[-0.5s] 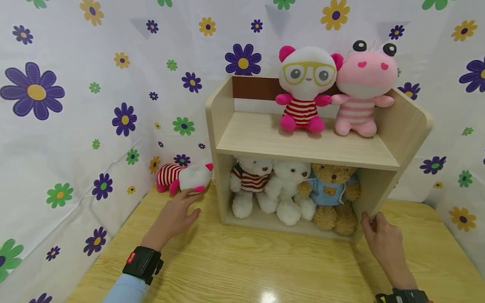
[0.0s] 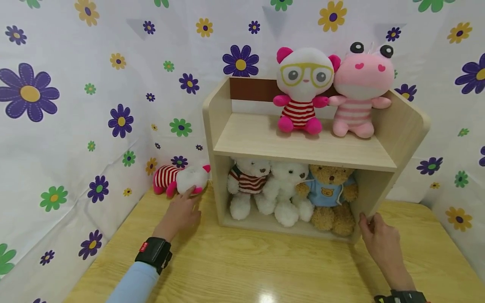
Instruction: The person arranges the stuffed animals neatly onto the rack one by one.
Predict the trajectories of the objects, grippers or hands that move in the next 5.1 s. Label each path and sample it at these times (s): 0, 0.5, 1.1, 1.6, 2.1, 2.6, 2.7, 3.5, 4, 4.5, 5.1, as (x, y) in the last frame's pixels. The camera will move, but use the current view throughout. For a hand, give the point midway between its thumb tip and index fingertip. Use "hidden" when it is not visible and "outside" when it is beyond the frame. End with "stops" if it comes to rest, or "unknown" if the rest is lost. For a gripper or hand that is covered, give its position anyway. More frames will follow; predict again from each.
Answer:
white and pink panda plush with yellow glasses: (181, 179) (180, 180) (180, 186) (175, 196) (186, 193) (186, 197) (186, 198) (186, 198) (185, 198) (185, 200) (179, 193)
left hand: (197, 200) (191, 195) (185, 181) (182, 178) (182, 190) (179, 201) (179, 202) (177, 202) (178, 199) (177, 205) (171, 199)

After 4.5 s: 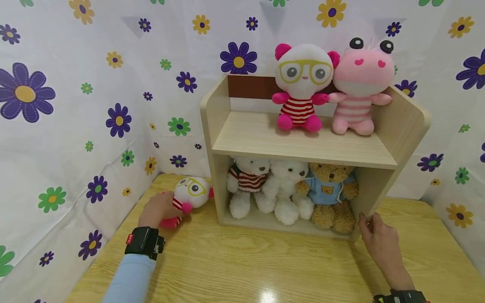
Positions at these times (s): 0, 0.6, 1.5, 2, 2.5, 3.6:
white and pink panda plush with yellow glasses: (184, 199) (178, 192) (149, 168) (157, 162) (201, 142) (247, 96)
left hand: (177, 205) (170, 199) (153, 177) (161, 174) (201, 161) (238, 115)

